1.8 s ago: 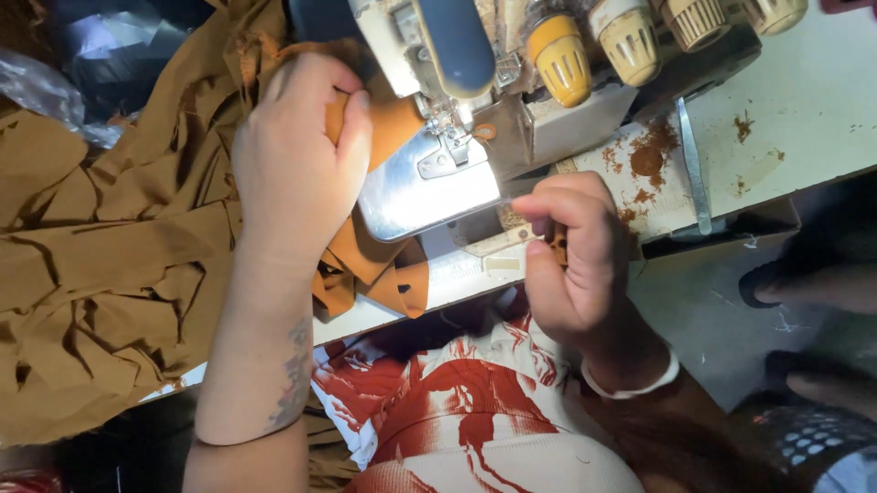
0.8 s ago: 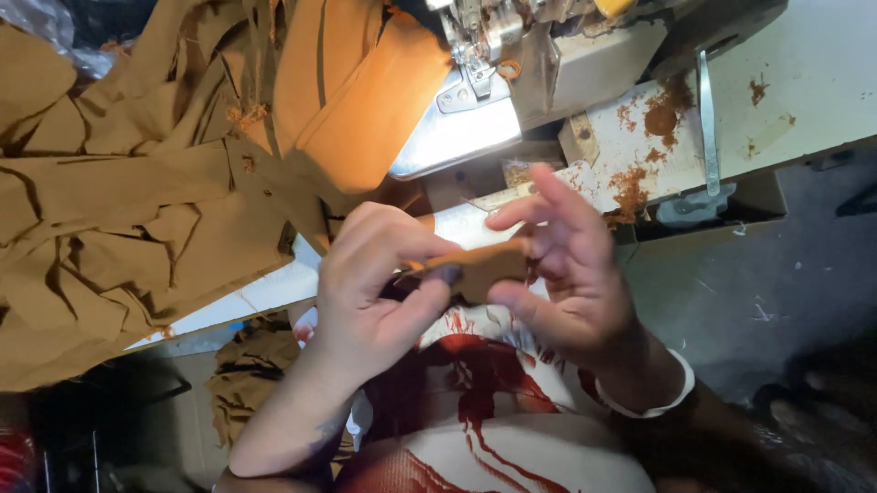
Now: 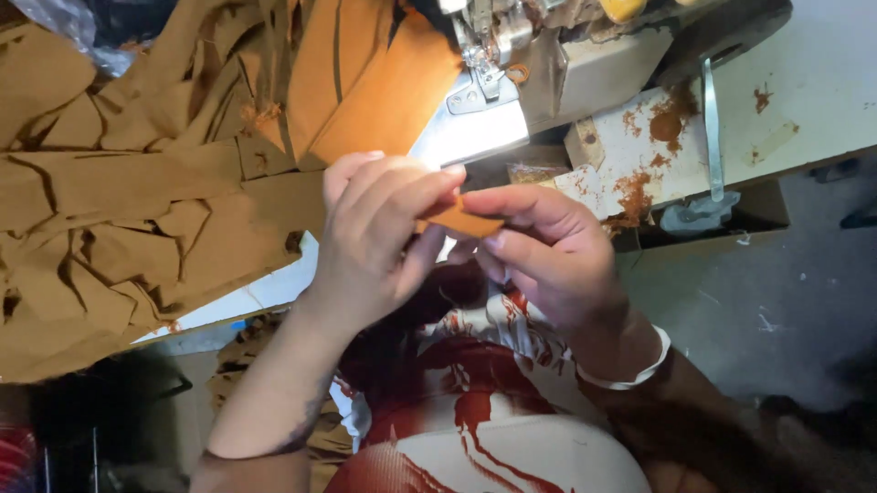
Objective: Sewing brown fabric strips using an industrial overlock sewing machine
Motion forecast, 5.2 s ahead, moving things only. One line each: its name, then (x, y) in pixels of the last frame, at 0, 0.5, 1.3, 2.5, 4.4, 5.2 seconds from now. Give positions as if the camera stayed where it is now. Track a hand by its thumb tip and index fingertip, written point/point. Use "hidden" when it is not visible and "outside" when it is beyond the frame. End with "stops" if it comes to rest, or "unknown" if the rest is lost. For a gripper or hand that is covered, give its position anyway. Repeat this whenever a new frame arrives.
brown fabric strip: (460, 220) (468, 161) (449, 101) (350, 35) (355, 80) (355, 80)
left hand: (440, 228)/(454, 188) (451, 130)/(408, 161) (435, 65)/(404, 87) (414, 135)/(426, 110) (349, 185)/(348, 181) (355, 185)/(351, 180)
right hand: (489, 243)/(467, 208) (507, 169)/(545, 142) (522, 144)/(509, 129) (461, 214)/(455, 196) unknown

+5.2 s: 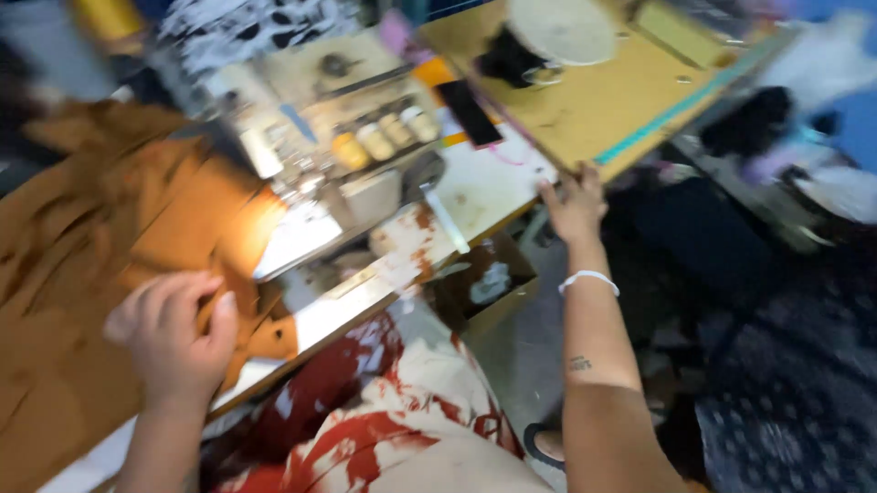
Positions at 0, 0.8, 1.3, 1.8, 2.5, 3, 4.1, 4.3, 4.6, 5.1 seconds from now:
brown fabric strip: hidden (263, 293) (244, 308) (287, 310) (339, 301) (308, 275) (295, 223) (271, 217) (253, 206) (249, 211)
left hand: (217, 286)/(212, 284) (246, 214)/(246, 191) (255, 265)/(265, 239) (347, 291)/(363, 263) (341, 278)/(313, 287) (299, 244)/(286, 257) (279, 197)/(265, 203) (261, 186)/(246, 189) (231, 184)/(221, 176) (234, 221)/(235, 189)
right hand: (546, 178)/(561, 166) (536, 175)/(547, 170) (266, 350)/(256, 340) (325, 366)/(309, 360) (350, 301)/(364, 299) (333, 269)/(335, 260) (347, 227)/(331, 215) (347, 230)/(335, 220) (362, 241)/(353, 228) (352, 248)/(344, 240)

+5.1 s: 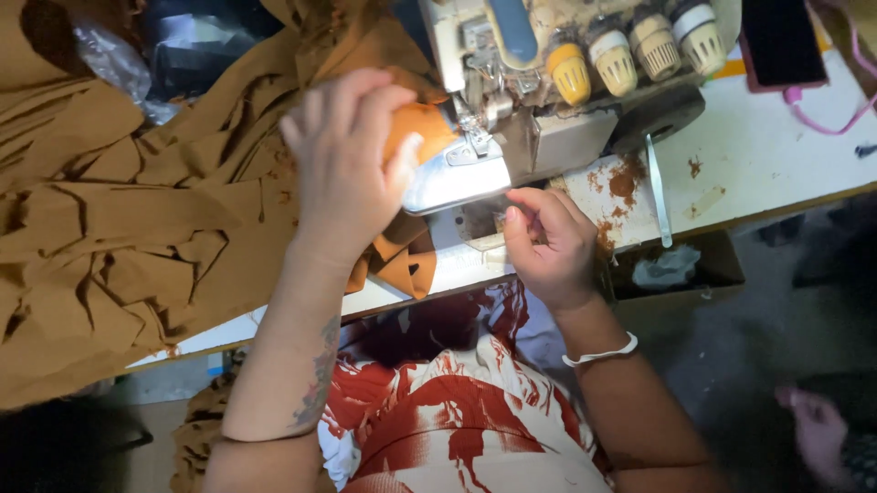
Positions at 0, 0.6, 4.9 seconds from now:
brown fabric strip: (418, 131) (404, 149) (404, 149)
left hand: (397, 144)/(406, 106) (253, 271)/(255, 303) unknown
right hand: (516, 209)/(509, 196) (499, 210)/(491, 204) outside

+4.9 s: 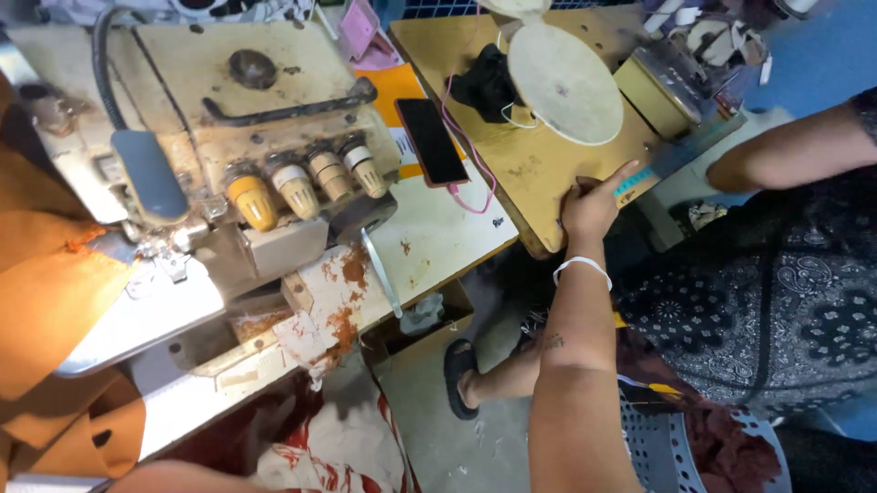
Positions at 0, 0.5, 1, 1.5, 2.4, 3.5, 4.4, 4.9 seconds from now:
brown fabric strip: (58, 312) (58, 312) (58, 312) (58, 312) (21, 271) (78, 309) outside outside
dark red thread snips: hidden hidden hidden hidden hidden hidden (403, 202) (413, 237)
right hand: (576, 189)/(637, 160) (596, 190)/(640, 155) (600, 182)/(642, 158) (614, 175)/(640, 171) unknown

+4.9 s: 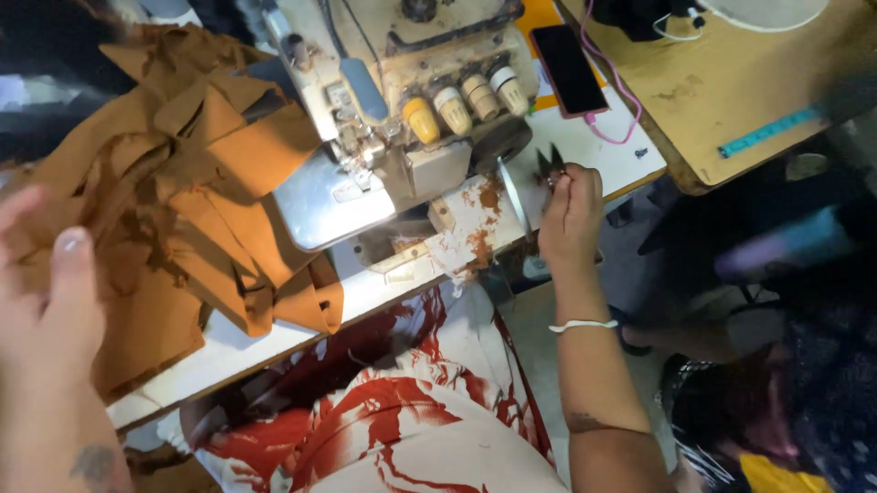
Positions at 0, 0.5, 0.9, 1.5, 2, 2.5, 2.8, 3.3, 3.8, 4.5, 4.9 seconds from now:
brown fabric strip: hidden hidden hidden (349, 217) (381, 227) (369, 213) (348, 192) (298, 177) (343, 261) (340, 222) (377, 292)
dark red thread snips: (551, 167) (552, 169) (559, 167) (517, 165) (536, 186) stops
left hand: (69, 229)/(40, 192) (38, 375)/(25, 361) (97, 285)/(83, 251) (315, 208)/(322, 189) (366, 217)/(364, 207) (363, 201)/(359, 183) (347, 178)/(341, 161) (307, 190)/(275, 161) (315, 407)/(295, 322) (462, 335)/(435, 316) (368, 263)/(342, 287)
right hand: (566, 181)/(561, 170) (534, 190)/(542, 178) (532, 192)/(548, 174) (480, 189)/(490, 176) (396, 237)/(407, 229) (395, 217)/(382, 205) (395, 215)/(381, 206) (362, 249)/(350, 247) (346, 326)/(326, 316) (464, 334)/(451, 324) (418, 271)/(416, 281)

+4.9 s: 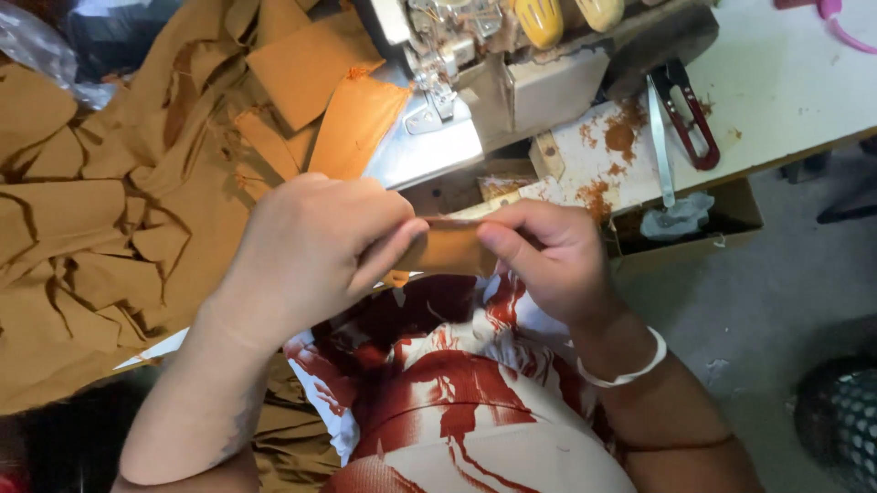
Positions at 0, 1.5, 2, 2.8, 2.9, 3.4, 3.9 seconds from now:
brown fabric strip: (441, 246) (385, 92) (375, 101) stops
brown fabric strip: hidden hidden hidden hidden (13, 217) (431, 179) (437, 159)
left hand: (417, 220)/(384, 247) (382, 86)/(376, 63) (184, 173)/(156, 128) outside outside (427, 227)/(397, 158) (458, 220)/(418, 135)
right hand: (487, 234)/(483, 246) (493, 160)/(481, 141) (510, 180)/(503, 162) (495, 190)/(487, 176) (497, 191)/(488, 177) (459, 194)/(494, 182) (462, 192)/(450, 172)

